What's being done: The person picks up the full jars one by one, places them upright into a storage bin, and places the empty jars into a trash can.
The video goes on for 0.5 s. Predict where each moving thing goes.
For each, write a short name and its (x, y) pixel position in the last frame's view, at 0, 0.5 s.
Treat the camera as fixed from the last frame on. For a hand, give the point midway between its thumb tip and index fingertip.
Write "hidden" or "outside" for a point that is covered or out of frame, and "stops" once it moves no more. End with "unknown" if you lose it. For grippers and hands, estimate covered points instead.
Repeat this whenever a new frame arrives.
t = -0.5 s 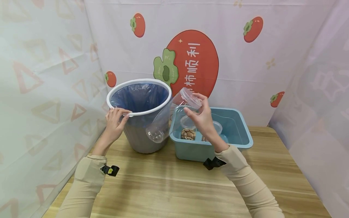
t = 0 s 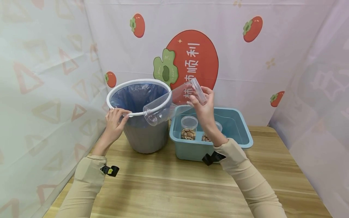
empty clear plastic jar with lid: (174, 102) (168, 90)
right hand: (197, 91) (191, 81)

